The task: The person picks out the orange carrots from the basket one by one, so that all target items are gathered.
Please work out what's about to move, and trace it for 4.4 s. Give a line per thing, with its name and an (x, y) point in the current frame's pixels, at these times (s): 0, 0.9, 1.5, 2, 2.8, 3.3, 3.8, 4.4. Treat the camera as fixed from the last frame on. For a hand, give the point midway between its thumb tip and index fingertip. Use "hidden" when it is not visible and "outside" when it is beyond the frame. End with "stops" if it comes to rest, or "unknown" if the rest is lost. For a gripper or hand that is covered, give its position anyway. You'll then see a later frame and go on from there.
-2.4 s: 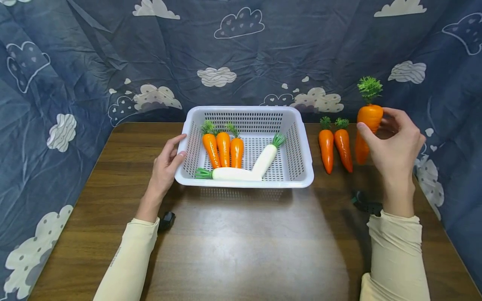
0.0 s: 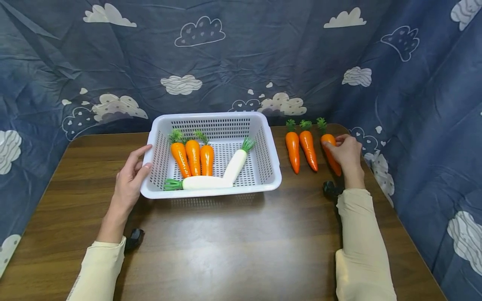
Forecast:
right hand: (336, 141) (330, 129) (297, 119) (274, 115) (240, 125) (224, 140) (214, 145) (215, 151)

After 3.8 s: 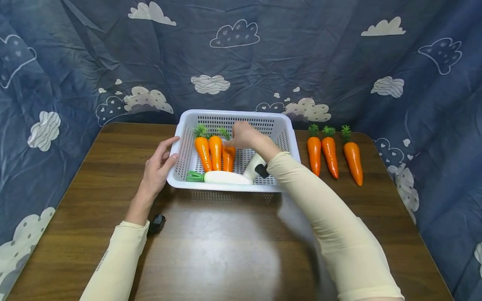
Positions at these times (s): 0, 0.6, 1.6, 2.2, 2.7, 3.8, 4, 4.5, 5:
orange toy carrot: (228, 158) (232, 160) (236, 144) (246, 138) (252, 145) (282, 163) (292, 168) (315, 175) (331, 181)
right hand: (237, 144) (237, 150) (244, 131) (254, 120) (260, 126) (289, 145) (299, 148) (323, 155) (339, 161)

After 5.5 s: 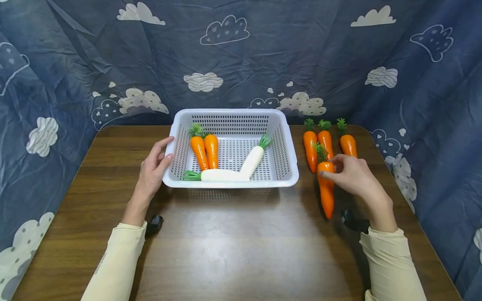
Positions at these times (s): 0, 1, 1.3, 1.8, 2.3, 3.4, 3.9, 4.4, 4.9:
right hand: (331, 168) (334, 180) (336, 177) (341, 170) (335, 155) (262, 125) (240, 120) (223, 138) (221, 144)

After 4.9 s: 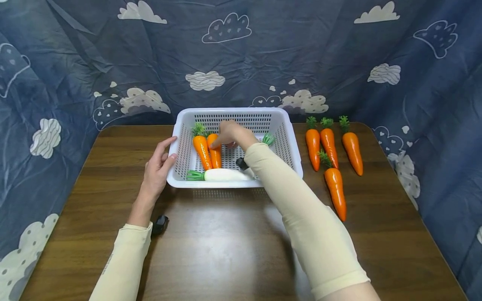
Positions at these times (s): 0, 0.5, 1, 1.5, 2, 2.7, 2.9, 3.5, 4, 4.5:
orange toy carrot: (215, 152) (218, 153) (220, 148) (233, 137) (248, 143) (261, 147) (268, 153) (306, 166) (339, 174) (361, 174)
right hand: (224, 143) (221, 143) (222, 137) (238, 126) (254, 128) (266, 131) (273, 134) (306, 147) (339, 155) (362, 156)

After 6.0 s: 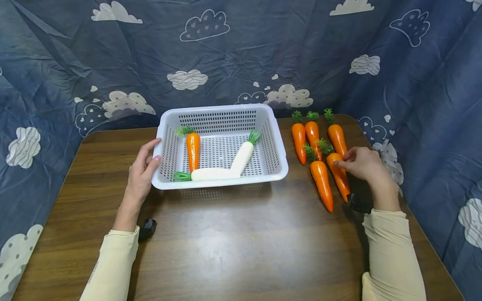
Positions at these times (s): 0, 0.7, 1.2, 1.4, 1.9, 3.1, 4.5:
right hand: (346, 163) (337, 156) (329, 149) (325, 145) (285, 134) (220, 135) (199, 140)

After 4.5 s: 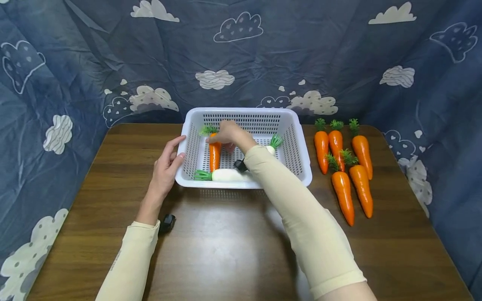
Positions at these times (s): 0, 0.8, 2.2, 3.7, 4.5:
orange toy carrot: (215, 154) (212, 144) (240, 142) (312, 166) (362, 166)
right hand: (222, 140) (219, 132) (252, 126) (321, 146) (368, 146)

